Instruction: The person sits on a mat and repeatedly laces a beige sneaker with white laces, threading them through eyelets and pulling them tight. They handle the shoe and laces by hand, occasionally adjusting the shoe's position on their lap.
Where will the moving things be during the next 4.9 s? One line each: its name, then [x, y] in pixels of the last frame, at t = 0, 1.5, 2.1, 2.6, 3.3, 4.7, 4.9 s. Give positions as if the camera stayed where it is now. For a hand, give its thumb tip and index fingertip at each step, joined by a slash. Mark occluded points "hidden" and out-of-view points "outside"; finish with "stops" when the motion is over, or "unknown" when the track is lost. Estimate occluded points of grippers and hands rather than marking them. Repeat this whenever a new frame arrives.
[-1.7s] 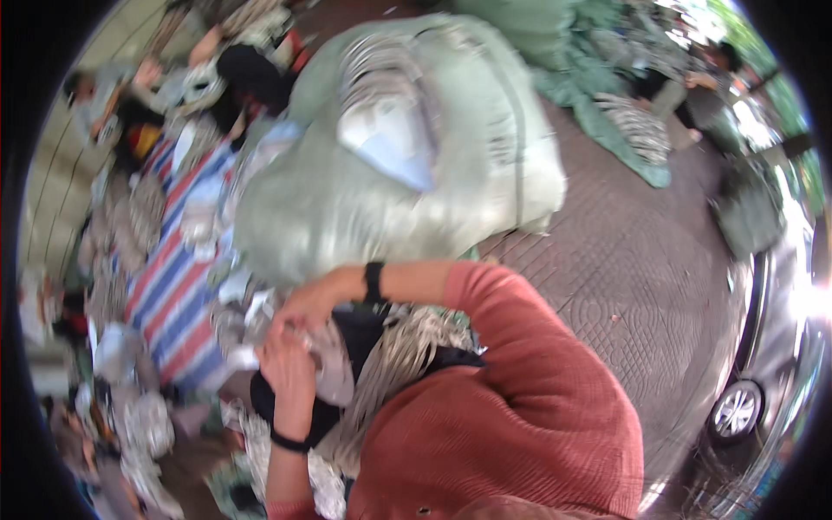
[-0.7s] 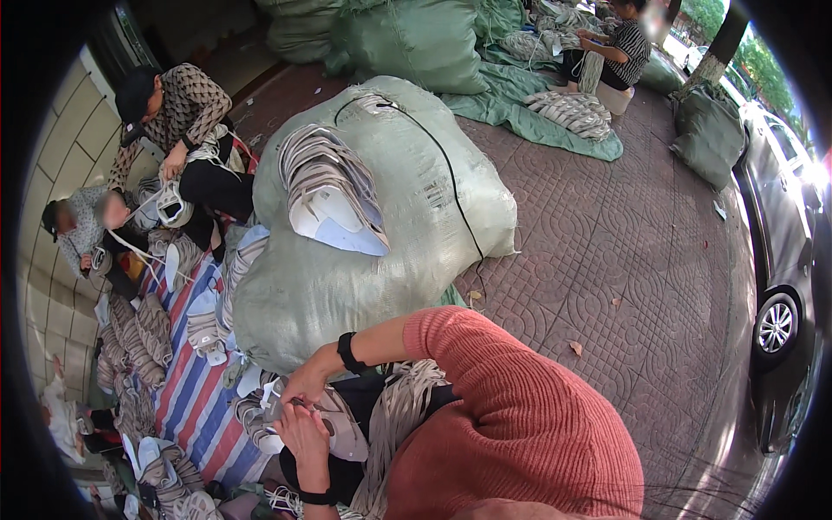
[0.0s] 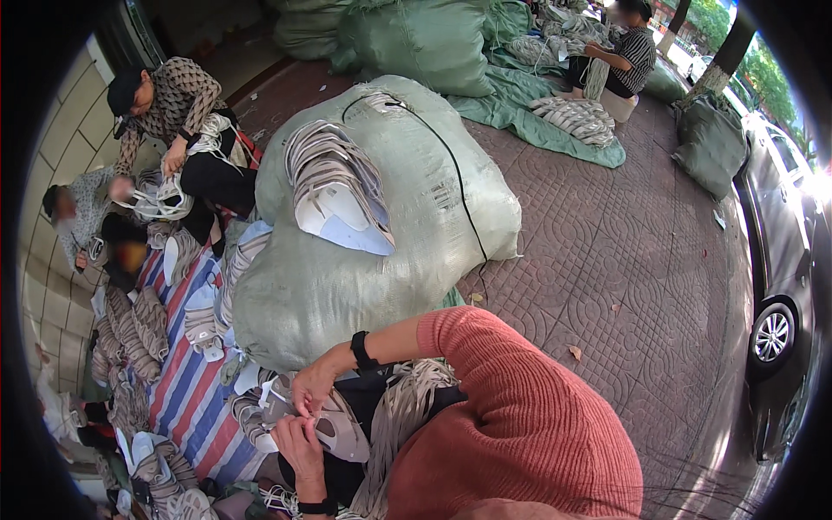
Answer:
beige sneaker upper: [334, 425] [322, 423] [305, 430] [306, 432] [303, 439] [278, 435] [278, 435]
flat beige shoelace: [316, 416] hidden [307, 431] [308, 445] [297, 424] [181, 362] [207, 390]
left hand: [311, 421]/[303, 423] [305, 422]/[295, 410] [283, 421]/[279, 419] [320, 458]/[334, 454] [275, 424]/[283, 417] [150, 352]/[171, 335] [160, 368]/[174, 361]
right hand: [318, 419]/[312, 421] [322, 409]/[312, 401] [319, 393]/[299, 402] [314, 409]/[314, 400] [305, 417]/[304, 410] [196, 398]/[215, 400] [239, 420]/[258, 420]

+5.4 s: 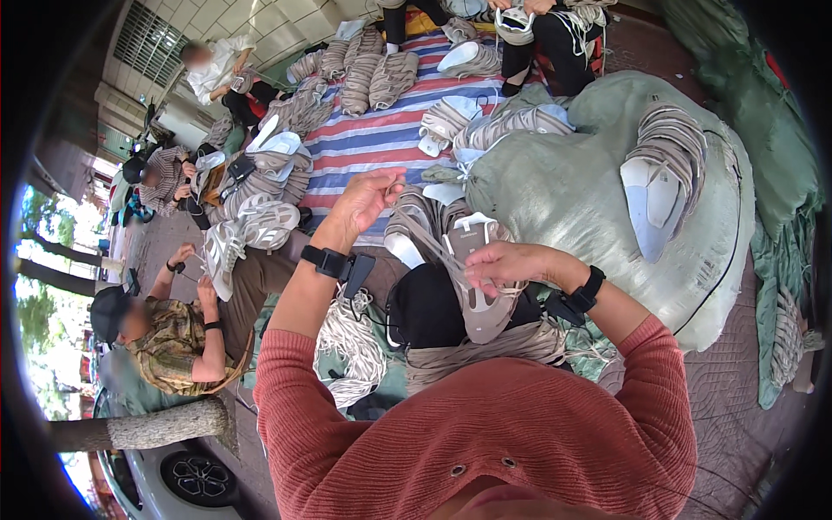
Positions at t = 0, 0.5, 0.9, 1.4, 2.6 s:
flat beige shoelace: [435, 247] [454, 214] [455, 231] stops
left hand: [397, 176]/[403, 172] [439, 192]/[447, 186] [428, 189]/[433, 186] [438, 198]/[442, 198] [455, 210]/[459, 209]
right hand: [466, 270]/[475, 284] [461, 180]/[446, 183] [461, 191]/[448, 195] [459, 197]/[445, 194] [462, 190]/[442, 191]

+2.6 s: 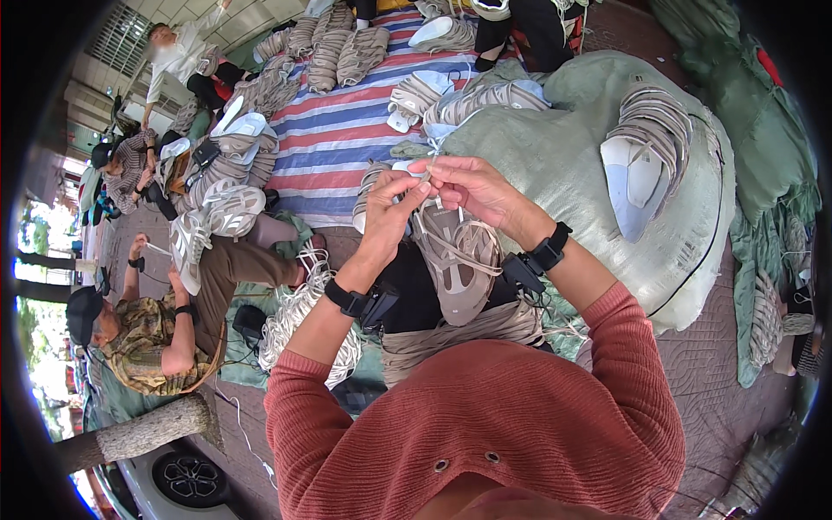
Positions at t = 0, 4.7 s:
flat beige shoelace: [432, 214] [313, 215]
right hand: [436, 167]/[415, 169] [450, 241]/[442, 233]

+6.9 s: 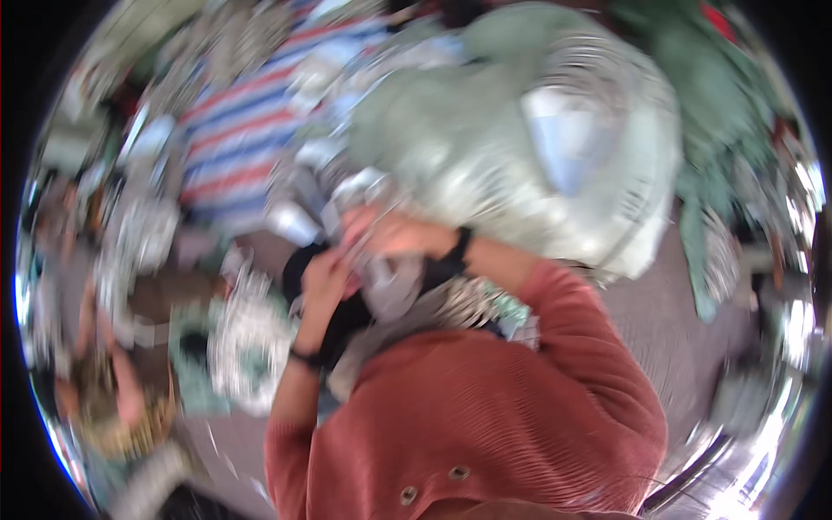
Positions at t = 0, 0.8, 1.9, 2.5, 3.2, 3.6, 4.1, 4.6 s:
flat beige shoelace: [381, 241] [384, 242] [394, 193] [373, 234] [388, 214] [400, 221] [360, 243] [386, 226]
left hand: [348, 256]/[357, 266] [356, 255]/[348, 250] [348, 265]/[348, 264] [350, 253]/[344, 247] [352, 243]/[350, 229] [378, 225]/[371, 217] [226, 282]/[225, 281] [371, 214]/[378, 217]
right hand: [365, 250]/[353, 244] [362, 224]/[363, 224] [508, 26]/[494, 26] [383, 205]/[381, 198] [405, 140]/[400, 141] [422, 209]/[412, 203] [426, 204]/[425, 207] [407, 202]/[402, 198]

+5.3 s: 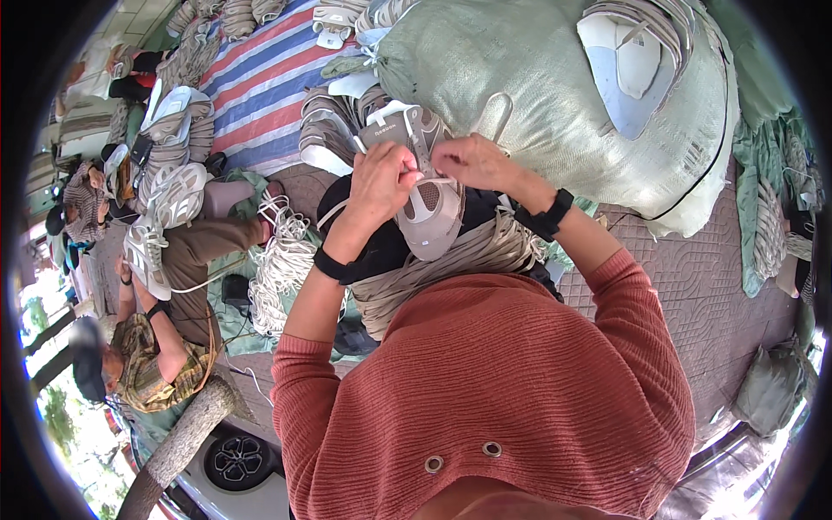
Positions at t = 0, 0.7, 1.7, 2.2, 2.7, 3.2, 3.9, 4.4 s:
flat beige shoelace: [433, 179] [434, 180] [391, 172] [350, 181] [378, 178] [388, 175] [400, 165] [466, 145]
left hand: [414, 173]/[408, 166] [413, 170]/[412, 158] [234, 144]/[234, 133] [127, 265]/[131, 252] [347, 176]/[340, 159] [360, 161]/[349, 163] [188, 320]/[185, 310] [246, 294]/[242, 284]
right hand: [439, 161]/[440, 160] [439, 161]/[439, 170] [439, 158]/[436, 139] [428, 158]/[424, 143] [421, 173]/[423, 164] [425, 173]/[417, 162] [588, 21]/[571, 6] [753, 128]/[749, 119]

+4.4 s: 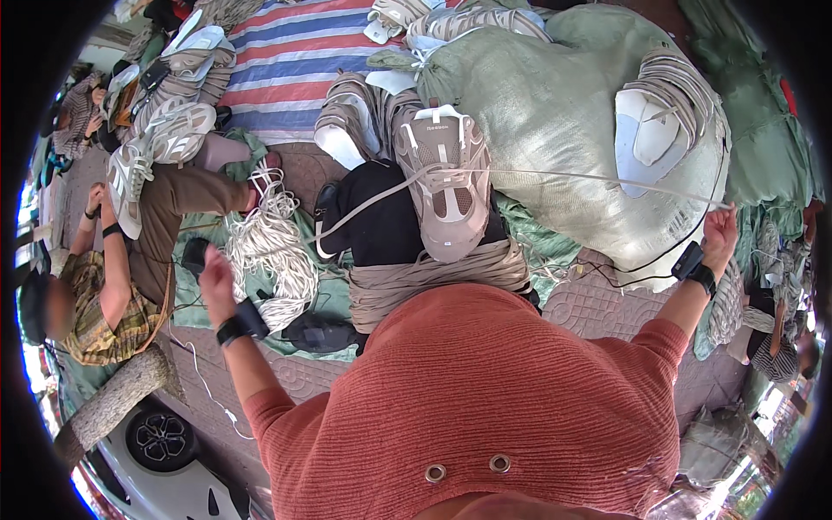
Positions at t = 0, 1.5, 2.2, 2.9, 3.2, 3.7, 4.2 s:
flat beige shoelace: [468, 170] [453, 170] [520, 181] [417, 169] [450, 172] [452, 176] [461, 170]
left hand: [211, 260]/[210, 247] [402, 195]/[400, 184] [442, 160]/[443, 152] [303, 195]/[286, 207] [441, 152]/[437, 146] [447, 169]/[451, 157] [461, 168]/[465, 158]
right hand: [728, 207]/[725, 200] [477, 129]/[464, 131] [704, 126]/[694, 115] [469, 155]/[466, 168] [470, 153]/[465, 159] [468, 169]/[470, 183] [478, 165]/[474, 175]

